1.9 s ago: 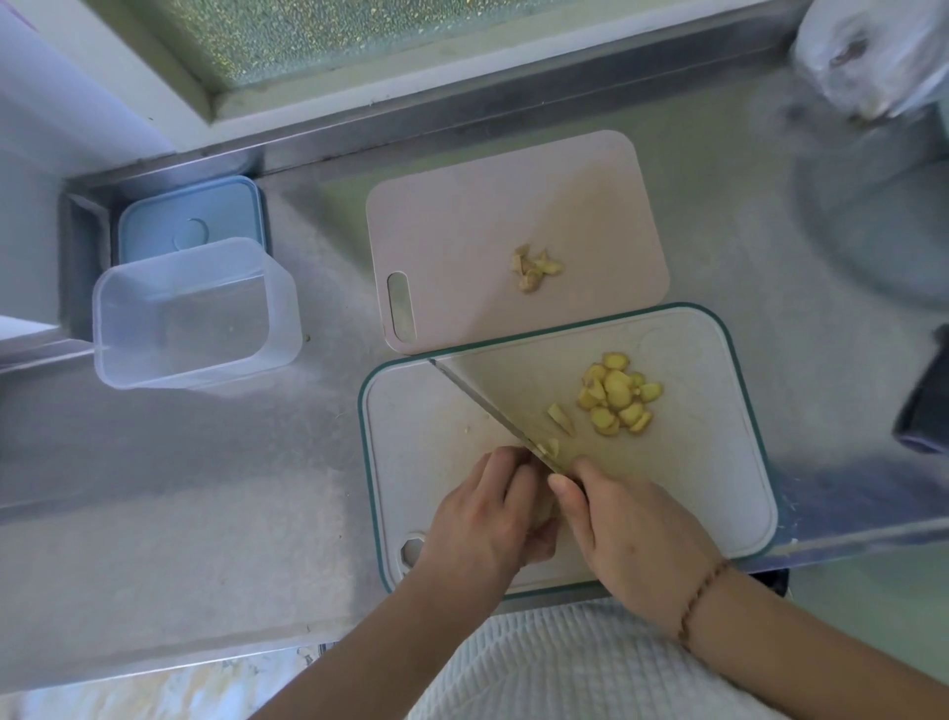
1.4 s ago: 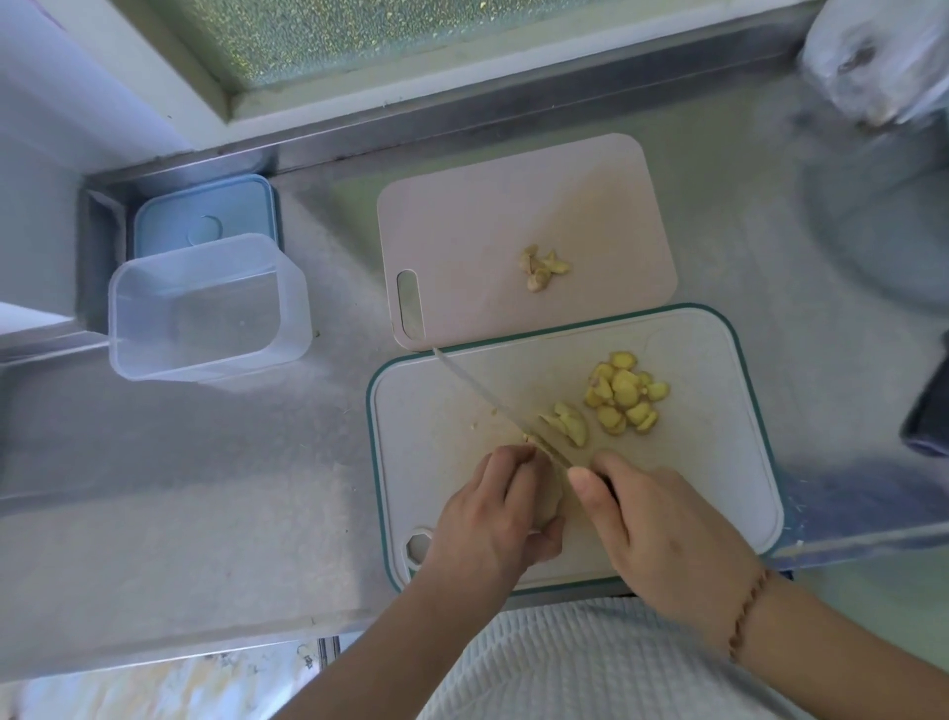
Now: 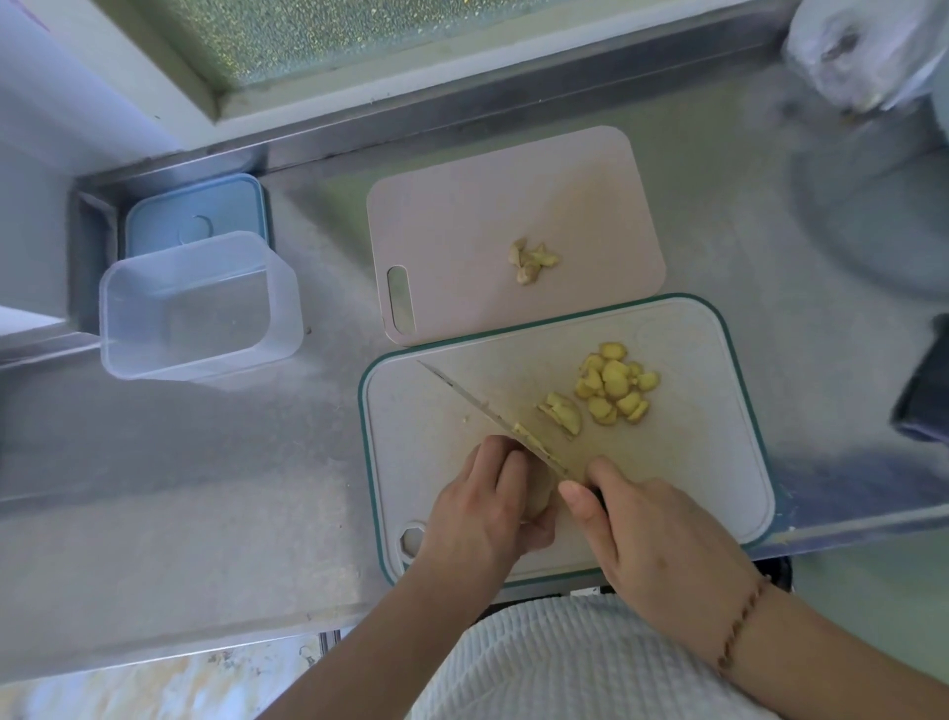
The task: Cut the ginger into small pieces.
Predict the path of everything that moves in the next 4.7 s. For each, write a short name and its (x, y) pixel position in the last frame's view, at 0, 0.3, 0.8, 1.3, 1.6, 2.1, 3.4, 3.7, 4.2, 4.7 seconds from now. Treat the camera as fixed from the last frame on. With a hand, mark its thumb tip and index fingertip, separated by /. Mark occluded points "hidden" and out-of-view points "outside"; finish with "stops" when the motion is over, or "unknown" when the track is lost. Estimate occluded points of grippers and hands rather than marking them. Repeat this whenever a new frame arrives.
cleaver with black handle: (516, 435) (515, 436) (499, 420) (518, 415) (513, 437) (504, 415) (514, 440) (499, 420) (510, 437) (512, 443)
left hand: (544, 498)/(529, 464) (542, 500)/(530, 464) (539, 501)/(529, 469) (558, 502)/(533, 454) (545, 497)/(529, 462) (545, 496)/(527, 467) (545, 493)/(527, 490) (547, 491)/(531, 482) (542, 499)/(536, 463) (538, 502)/(528, 489)
right hand: (572, 496)/(591, 517) (571, 497)/(589, 522) (537, 464)/(553, 475) (566, 463)/(589, 498) (577, 496)/(595, 521) (545, 457)/(560, 479) (571, 505)/(574, 512) (541, 471)/(547, 479) (557, 483)/(577, 511) (569, 510)/(572, 515)

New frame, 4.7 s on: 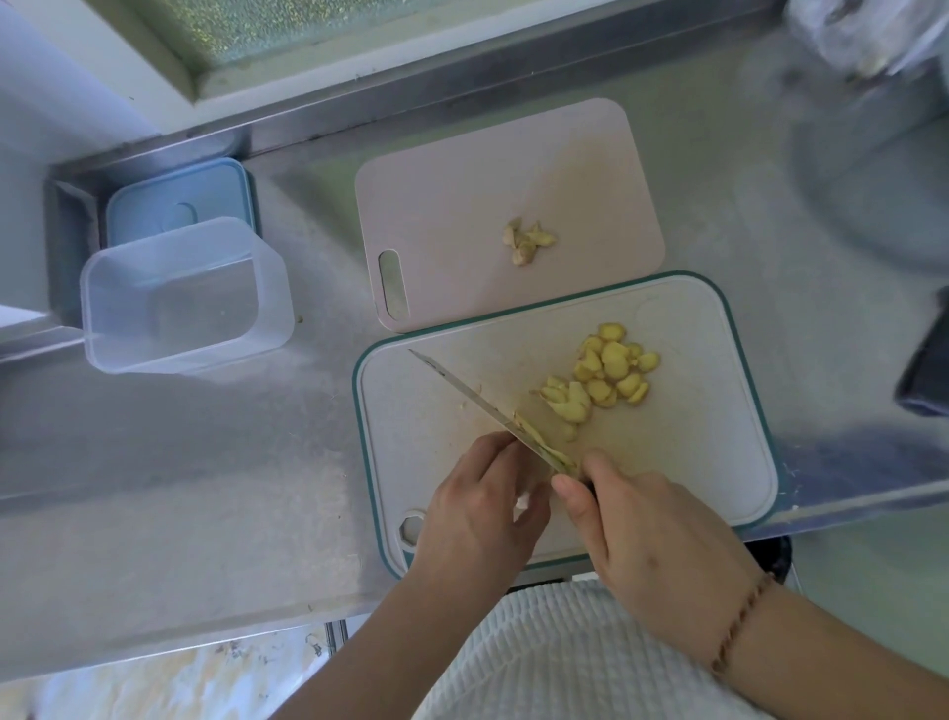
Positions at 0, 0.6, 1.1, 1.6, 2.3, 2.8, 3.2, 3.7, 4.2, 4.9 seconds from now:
cleaver with black handle: (510, 428) (521, 393) (507, 427) (497, 410) (544, 373) (649, 331) (620, 363) (542, 434) (523, 448) (534, 407)
left hand: (538, 487)/(528, 474) (544, 490)/(530, 449) (542, 481)/(533, 464) (538, 484)/(531, 461) (546, 489)/(531, 445) (548, 496)/(531, 446) (549, 498)/(531, 446) (548, 494)/(529, 453) (542, 494)/(531, 477) (549, 500)/(527, 454)
right hand: (570, 494)/(574, 499) (566, 440)/(585, 472) (567, 495)/(583, 514) (544, 462)/(550, 475) (599, 420)/(598, 352) (691, 343)/(712, 447) (669, 364)/(724, 456) (604, 490)/(566, 459) (597, 506)/(542, 451) (584, 450)/(563, 474)

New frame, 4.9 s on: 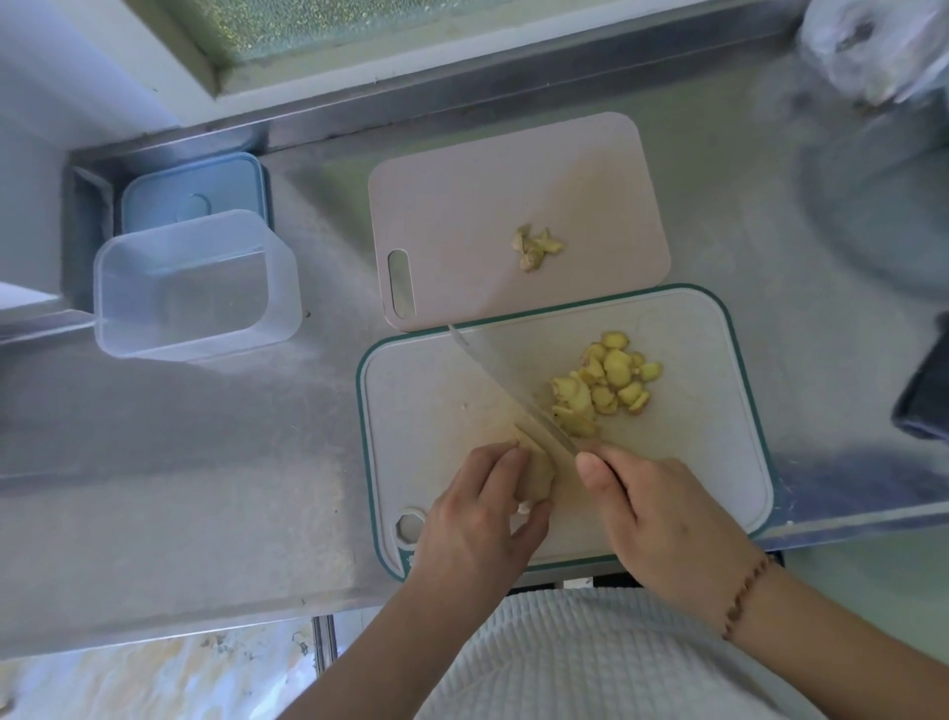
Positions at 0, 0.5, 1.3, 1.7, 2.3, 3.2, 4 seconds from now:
cleaver with black handle: (535, 410) (617, 383) (641, 372) (642, 372) (533, 453) (514, 445) (514, 448)
left hand: (546, 505)/(526, 457) (541, 430)/(531, 404) (528, 391)/(544, 390) (497, 264)/(510, 270) (534, 499)/(541, 488) stops
right hand: (583, 454)/(562, 477) (665, 444)/(629, 424) (702, 440)/(644, 425) (704, 437)/(641, 417) (620, 520)/(563, 465) (580, 486)/(538, 449) (603, 513)/(544, 460)

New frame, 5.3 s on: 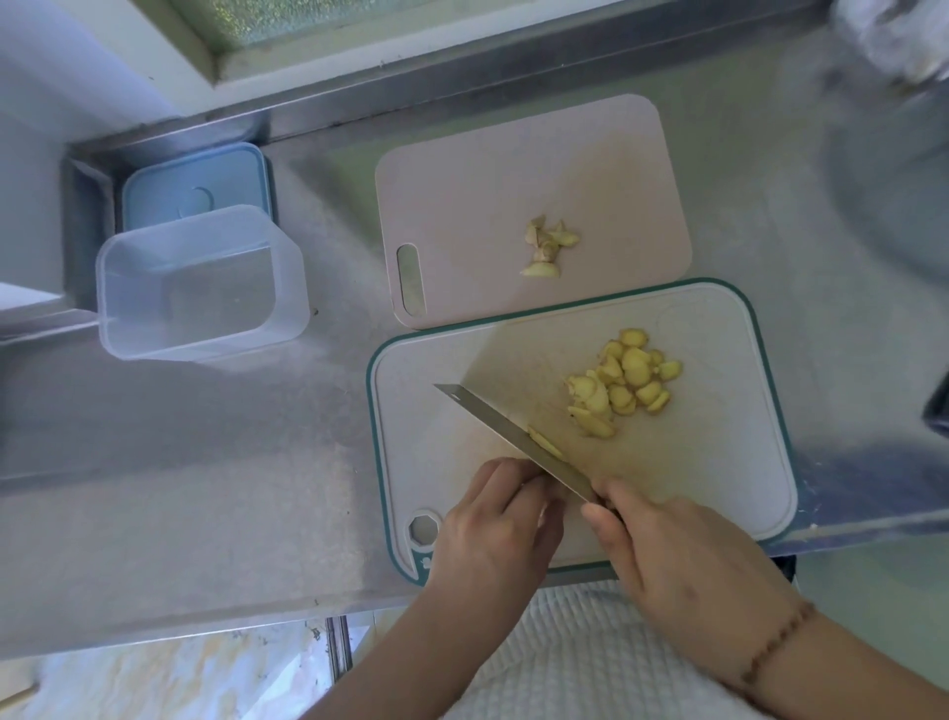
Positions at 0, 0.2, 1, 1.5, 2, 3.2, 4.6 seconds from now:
cleaver with black handle: (535, 453) (520, 427) (535, 461) (532, 457) (527, 443) (517, 443) (528, 459)
right hand: (605, 516)/(575, 496) (577, 477)/(585, 494) (615, 527)/(621, 548) (608, 527)/(603, 525) (585, 495)/(597, 508) (578, 500)/(589, 507) (605, 537)/(597, 526)

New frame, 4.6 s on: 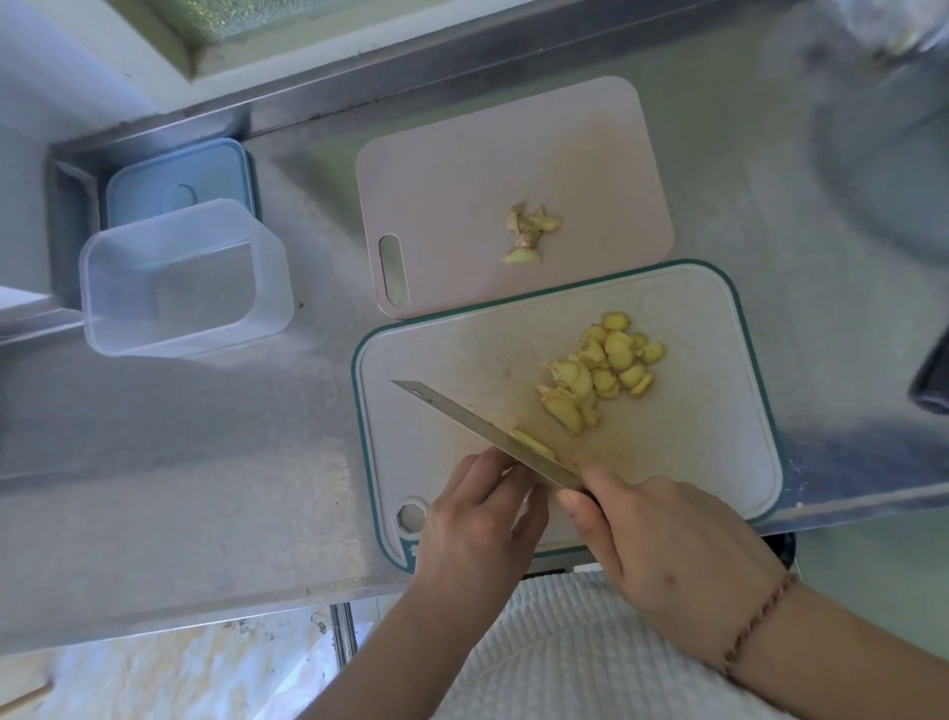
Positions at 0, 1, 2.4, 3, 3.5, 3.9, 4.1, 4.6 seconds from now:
cleaver with black handle: (504, 441) (480, 418) (505, 438) (504, 441) (527, 389) (510, 455) (502, 455) (500, 455)
right hand: (577, 515)/(575, 506) (528, 462)/(554, 478) (572, 499)/(592, 523) (570, 500)/(593, 523) (580, 423)/(601, 467) (579, 517)/(603, 533) (574, 522)/(590, 525) (571, 521)/(587, 523)

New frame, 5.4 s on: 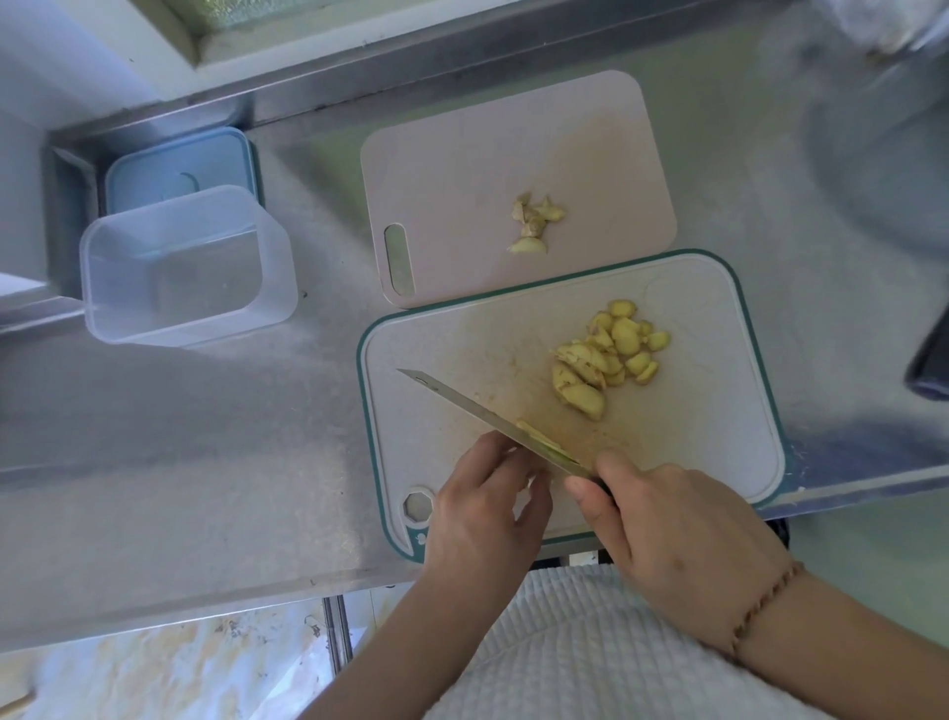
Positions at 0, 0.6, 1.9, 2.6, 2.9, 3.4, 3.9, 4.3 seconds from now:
cleaver with black handle: (513, 432) (507, 425) (550, 441) (534, 440) (509, 424) (521, 429) (545, 345) (568, 378)
large chunk of ginger root: (540, 450) (537, 448) (537, 447) (536, 447) (534, 456) (539, 459) (536, 457) (523, 428)
left hand: (533, 476)/(537, 465) (533, 470)/(539, 458) (538, 473)/(540, 459) (535, 475)/(539, 462) (534, 474)/(538, 460) (535, 472)/(538, 455) (545, 478)/(541, 458) (532, 445)/(520, 427)
right hand: (582, 491)/(602, 502) (574, 488)/(591, 499) (616, 490)/(638, 515) (599, 495)/(631, 524) (572, 476)/(591, 497) (571, 474)/(600, 505) (596, 367)/(624, 423) (631, 422)/(653, 469)

